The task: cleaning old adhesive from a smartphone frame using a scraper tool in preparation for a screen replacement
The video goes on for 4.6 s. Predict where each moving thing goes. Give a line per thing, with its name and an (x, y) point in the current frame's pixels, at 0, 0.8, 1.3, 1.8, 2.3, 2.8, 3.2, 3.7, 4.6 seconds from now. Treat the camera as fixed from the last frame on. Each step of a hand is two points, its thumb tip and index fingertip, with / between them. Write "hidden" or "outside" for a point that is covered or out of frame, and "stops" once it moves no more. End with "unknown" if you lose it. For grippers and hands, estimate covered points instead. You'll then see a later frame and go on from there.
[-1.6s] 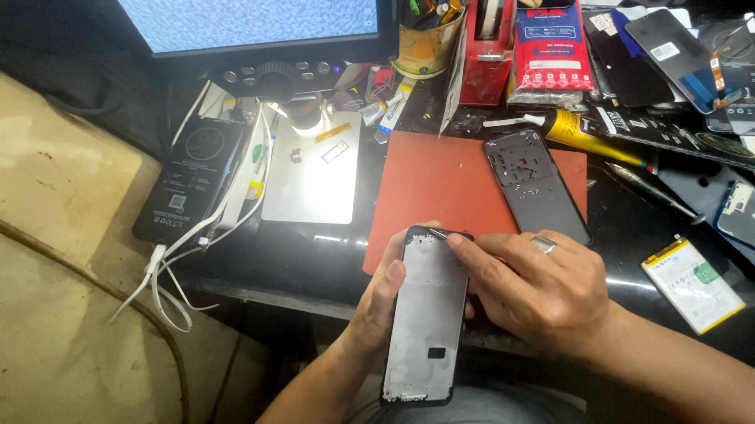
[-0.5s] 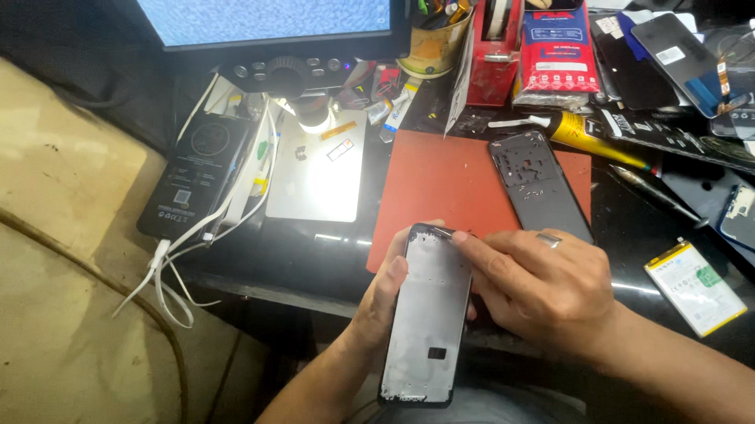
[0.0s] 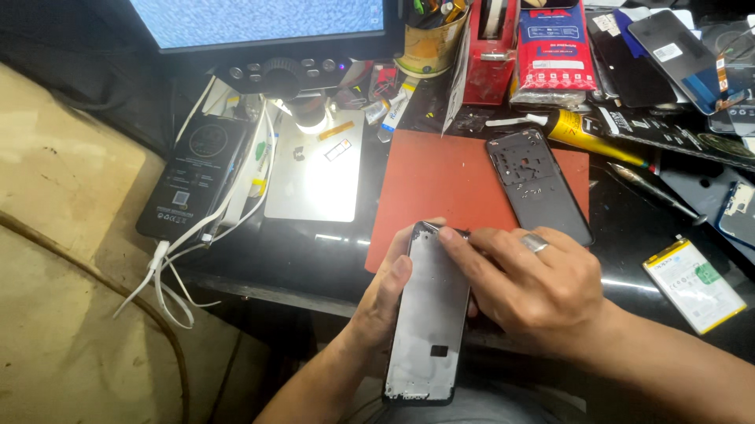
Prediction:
silver and black smartphone frame: (429, 314) (422, 313) (423, 318) (420, 320) (431, 329) (420, 285) (410, 246) (408, 237) (413, 237)
metal tweezer-like scraper tool: (454, 233) (453, 234) (441, 237) (441, 245) (491, 231) (510, 238) (502, 251) (485, 235) (482, 231)
left hand: (408, 256)/(443, 224) (392, 257)/(433, 226) (403, 261)/(439, 229) (402, 262)/(443, 233) (423, 247)/(470, 251) (418, 328)/(382, 237) (402, 255)/(360, 203) (406, 252)/(362, 199) (428, 270)/(373, 200)
right hand: (472, 265)/(444, 236) (474, 259)/(450, 237) (456, 255)/(438, 236) (455, 266)/(436, 250) (478, 262)/(456, 220) (492, 253)/(485, 221) (511, 262)/(502, 246) (499, 245)/(487, 234) (500, 243)/(484, 232)

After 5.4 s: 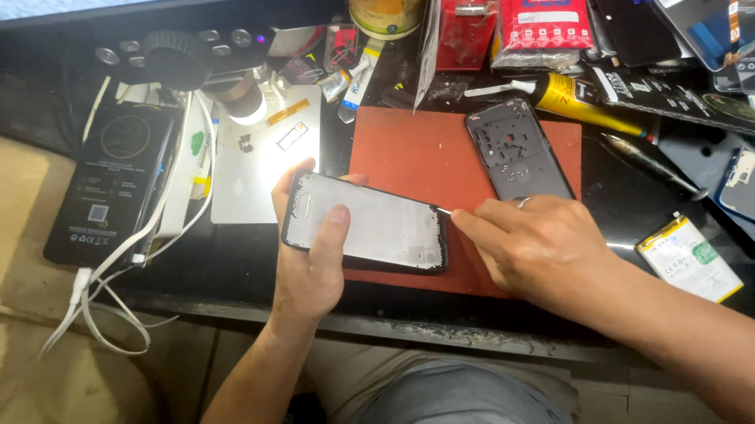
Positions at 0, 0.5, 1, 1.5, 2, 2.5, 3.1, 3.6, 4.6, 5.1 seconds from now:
left hand: (340, 209)/(316, 165) (349, 222)/(313, 170) (348, 223)/(315, 171) (344, 221)/(315, 169) (342, 221)/(315, 171) (352, 229)/(314, 174) (351, 231)/(315, 179) (335, 217)/(311, 170) (337, 220)/(310, 169) (338, 223)/(311, 171)
right hand: (491, 221)/(465, 223) (483, 224)/(470, 223) (484, 220)/(460, 219) (478, 225)/(452, 214) (487, 227)/(455, 216) (483, 215)/(473, 228) (485, 227)/(490, 243) (484, 218)/(458, 211) (485, 218)/(447, 210) (477, 219)/(439, 210)

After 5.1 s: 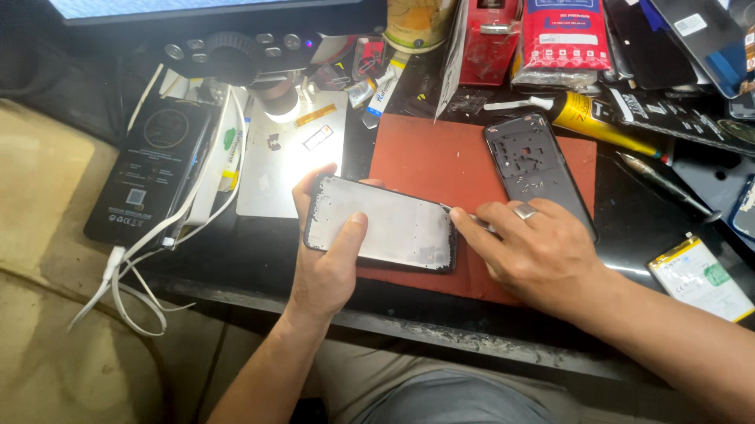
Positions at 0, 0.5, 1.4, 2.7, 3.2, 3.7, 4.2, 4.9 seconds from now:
metal tweezer-like scraper tool: (473, 218) (471, 214) (451, 211) (436, 208) (442, 211) (438, 211) (410, 207) (411, 210)
left hand: (358, 219)/(336, 168) (356, 216)/(335, 168) (357, 221)/(336, 172) (362, 228)/(337, 176) (362, 230)/(338, 180) (363, 232)/(337, 182) stops
right hand: (492, 224)/(455, 214) (493, 222)/(464, 214) (472, 217)/(438, 210) (459, 230)/(422, 208) (465, 232)/(429, 211) (463, 227)/(432, 213) (419, 225)/(396, 209) (425, 232)/(399, 212)

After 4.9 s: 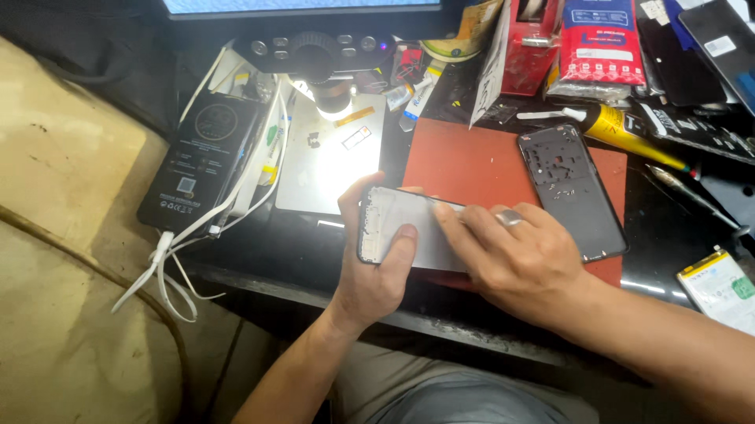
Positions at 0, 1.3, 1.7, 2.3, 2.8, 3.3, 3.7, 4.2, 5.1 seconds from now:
metal tweezer-like scraper tool: (454, 207) (424, 203) (414, 201) (414, 201) (413, 197) (424, 203) (430, 207) (459, 218) (446, 206)
right hand: (468, 229)/(442, 209) (433, 225)/(413, 205) (425, 224)/(399, 198) (444, 226)/(420, 214) (445, 230)/(426, 223) (452, 221)/(422, 218) (447, 227)/(417, 206) (476, 238)/(441, 210) (459, 229)/(431, 207)

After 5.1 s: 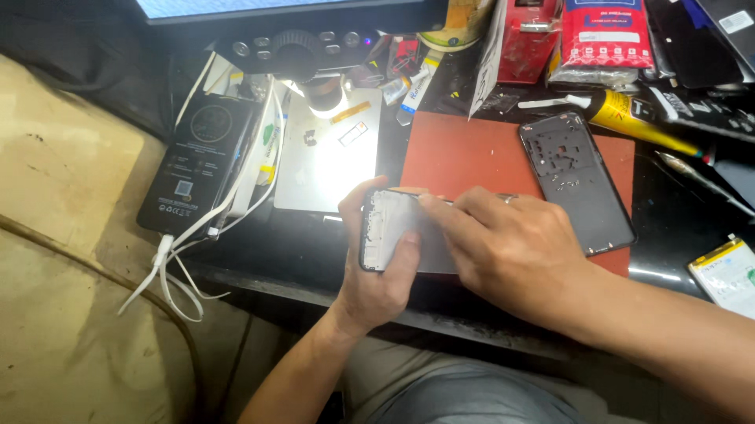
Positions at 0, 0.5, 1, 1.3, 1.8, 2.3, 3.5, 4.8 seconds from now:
metal tweezer-like scraper tool: (444, 201) (432, 199) (494, 218) (512, 220) (497, 215) (415, 196) (404, 190) (412, 192)
right hand: (458, 224)/(428, 203) (452, 219)/(430, 199) (500, 235)/(477, 214) (526, 232)/(494, 217) (506, 226)/(477, 210) (420, 209)/(397, 191) (417, 209)/(388, 200) (428, 201)/(393, 189)

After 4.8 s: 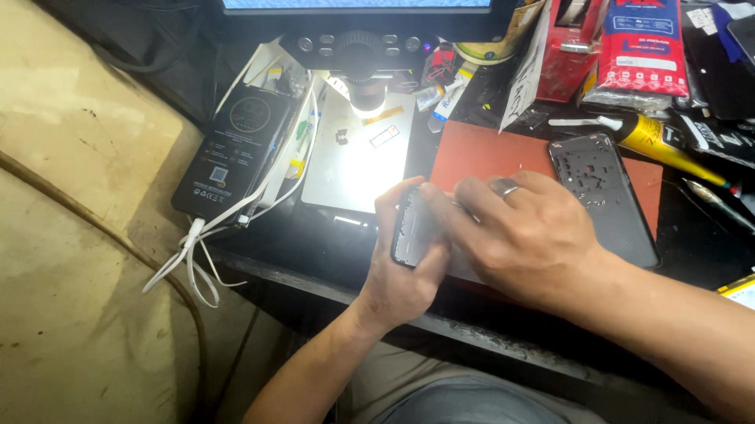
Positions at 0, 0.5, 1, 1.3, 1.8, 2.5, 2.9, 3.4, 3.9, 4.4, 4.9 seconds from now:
silver and black smartphone frame: (452, 237) (453, 243) (465, 308) (470, 354) (494, 362) (511, 362) (522, 290) (559, 295) (557, 305) (553, 313) (562, 315)
metal tweezer-like scraper tool: (448, 196) (456, 202) (493, 220) (537, 219) hidden hidden (740, 206) (700, 234) (685, 229) (685, 233) (726, 274)
left hand: (443, 240)/(428, 189) (441, 243)/(422, 191) (451, 273)/(463, 222) (460, 292)/(496, 249) (493, 305)/(527, 267) (505, 314)/(528, 259) (467, 288)/(454, 213) (520, 406)/(447, 251) (522, 418)/(442, 258) (496, 412)/(436, 262) (499, 412)/(456, 257)
right hand: (464, 206)/(430, 192) (466, 205)/(429, 190) (507, 232)/(460, 214) (545, 232)/(528, 206) (568, 254)/(564, 237) (670, 231)/(670, 197) (749, 229)/outside (699, 245)/(706, 205) (686, 248)/(691, 202) (687, 250)/(690, 208) (668, 279)/(644, 269)

